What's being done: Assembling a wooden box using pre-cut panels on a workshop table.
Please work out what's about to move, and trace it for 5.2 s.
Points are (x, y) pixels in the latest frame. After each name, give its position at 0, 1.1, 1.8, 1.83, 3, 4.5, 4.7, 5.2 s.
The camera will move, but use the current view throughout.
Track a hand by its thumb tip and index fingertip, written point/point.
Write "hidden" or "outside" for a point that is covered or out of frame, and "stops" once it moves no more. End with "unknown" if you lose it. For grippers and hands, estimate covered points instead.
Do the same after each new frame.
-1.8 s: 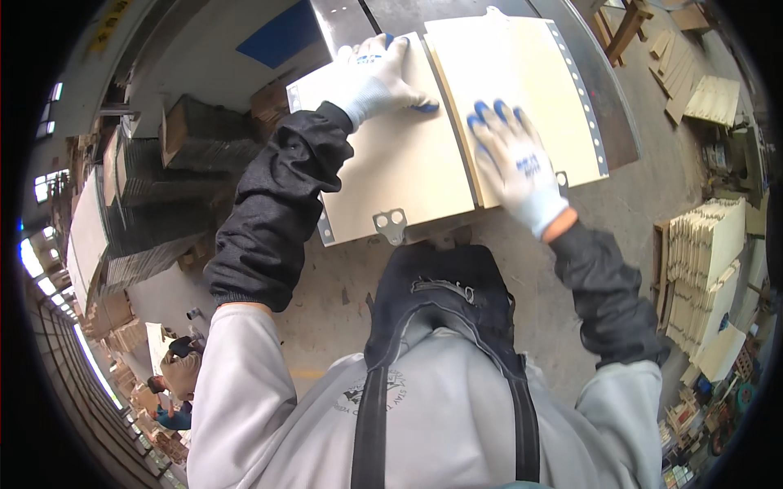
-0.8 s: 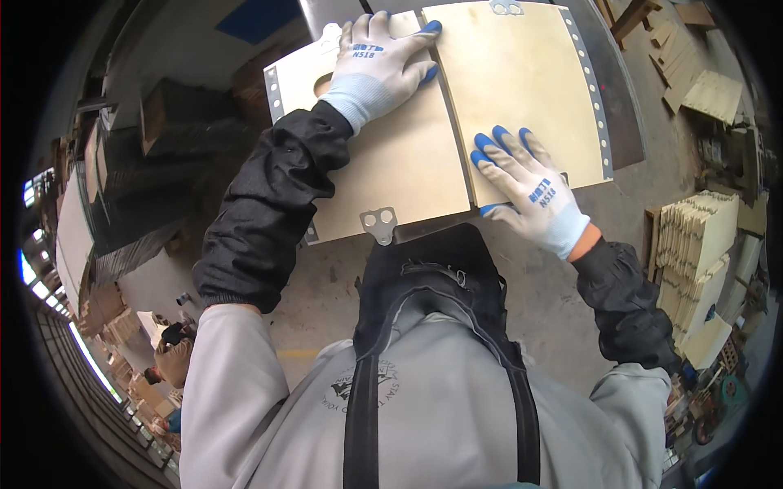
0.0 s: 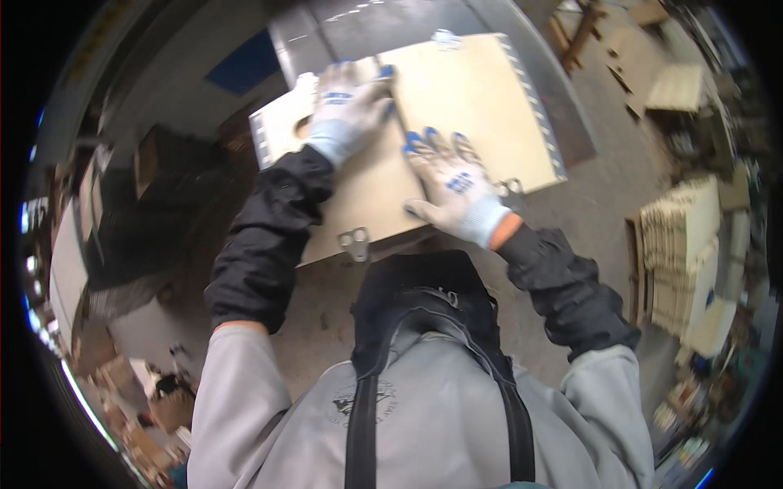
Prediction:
hinged plywood box panel assembly: (409, 144) (412, 134) (425, 143) (423, 142) (419, 138) (464, 135) (461, 130) (444, 127)
left hand: (382, 99)/(382, 77) (366, 97)/(356, 63) (378, 132)/(370, 94) (380, 131)/(371, 92) (518, 90)/(501, 55) (477, 147)/(460, 117) (471, 149)/(455, 121) (420, 167)/(423, 146)
right hand: (412, 200)/(414, 148) (441, 188)/(435, 171) (515, 164)/(527, 131) (555, 157)/(566, 130) outside (418, 216)/(423, 213) (397, 213)/(396, 206) (381, 215)/(379, 204)

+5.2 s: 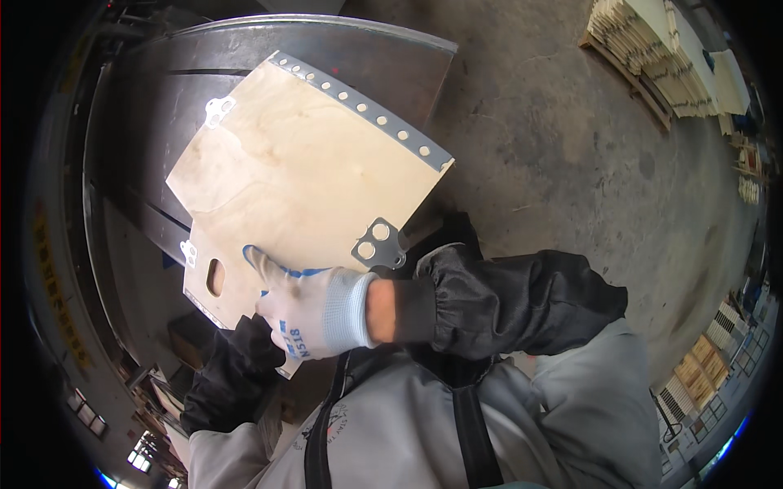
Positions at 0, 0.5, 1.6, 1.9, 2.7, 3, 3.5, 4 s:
hinged plywood box panel assembly: (288, 202) (274, 259) (276, 233) (289, 223) (271, 265) (284, 251) (295, 211) (311, 194)
left hand: (308, 245)/(294, 227) (241, 258)/(229, 244) (246, 229)/(238, 212) (242, 225)/(243, 210) (241, 232)/(224, 216) (291, 191)/(264, 156) (330, 193)/(312, 153) (363, 173)/(345, 128)
right hand: (299, 333)/(295, 321) (287, 219)/(258, 186) (297, 228)/(273, 197) (310, 249)/(284, 218) (341, 129)/(334, 75) (277, 79)/(259, 37) outside (423, 5)/outside

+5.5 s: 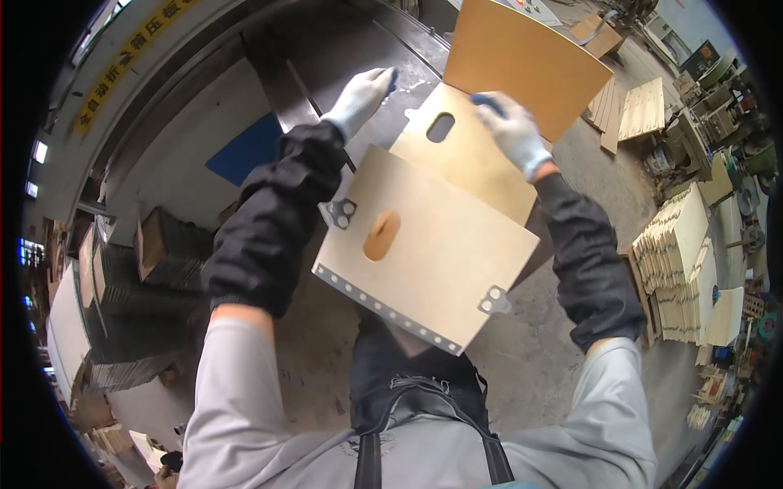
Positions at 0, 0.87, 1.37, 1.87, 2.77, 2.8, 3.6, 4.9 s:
hinged plywood box panel assembly: (455, 189) (450, 214) (451, 199) (445, 217) (448, 204) (461, 198) (462, 199) (439, 206)
left hand: (393, 72)/(397, 79) (436, 55)/(439, 69) (515, 146)/(510, 122) unknown
right hand: (480, 109)/(478, 99) (422, 134)/(438, 104) (558, 108)/(552, 118) (547, 96)/(535, 108) (482, 175)/(492, 152) (483, 177)/(494, 154) (502, 148)/(520, 142) (563, 116)/(559, 120)

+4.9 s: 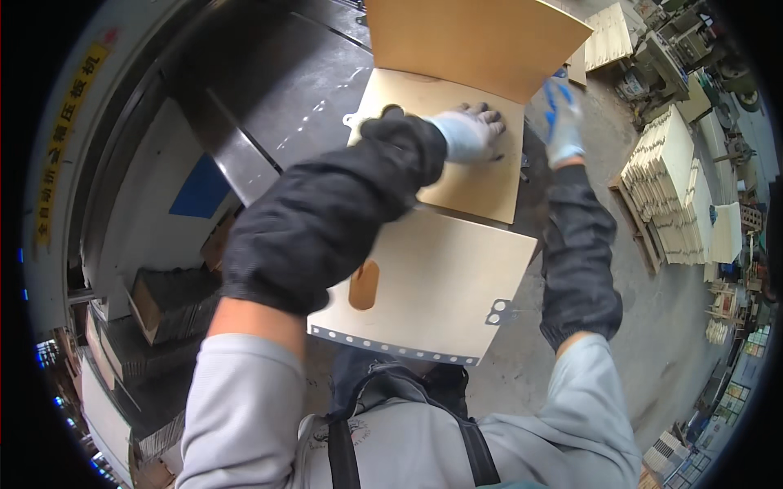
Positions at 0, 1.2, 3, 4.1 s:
hinged plywood box panel assembly: (431, 202) (435, 203) (442, 206) (473, 205)
left hand: (494, 149)/(495, 119) (374, 31)/(394, 48) (432, 176)/(458, 155) (439, 220)/(455, 167)
right hand: (557, 82)/(552, 84) (376, 134)/(380, 91) (462, 270)/(467, 247) (533, 135)/(518, 124)

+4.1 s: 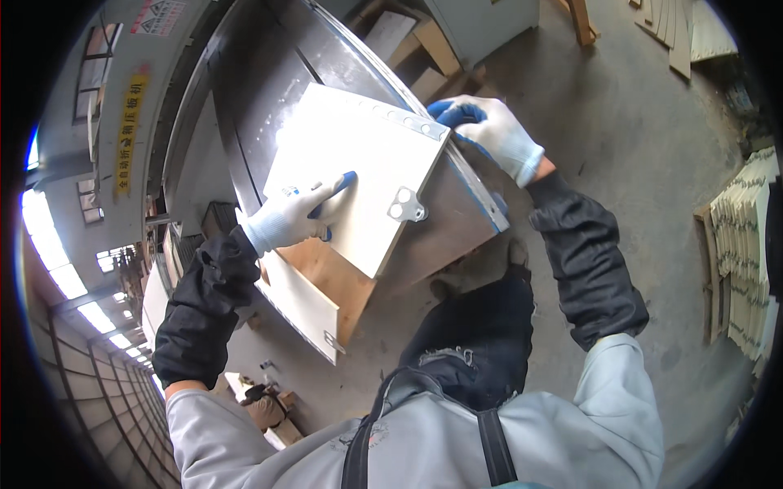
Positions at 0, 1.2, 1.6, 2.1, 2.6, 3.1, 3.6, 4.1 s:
hinged plywood box panel assembly: (336, 220) (323, 230) (332, 228) (345, 210) (340, 211) (365, 195) (367, 200) (354, 207)
left hand: (323, 227)/(345, 176) (318, 245)/(292, 222) unknown
right hand: (455, 130)/(435, 116) (391, 234)/(368, 204) (407, 256)/(372, 209) outside (511, 69)/(506, 48) (490, 36)/(470, 41) (479, 39)/(479, 40) (545, 121)/(558, 107)

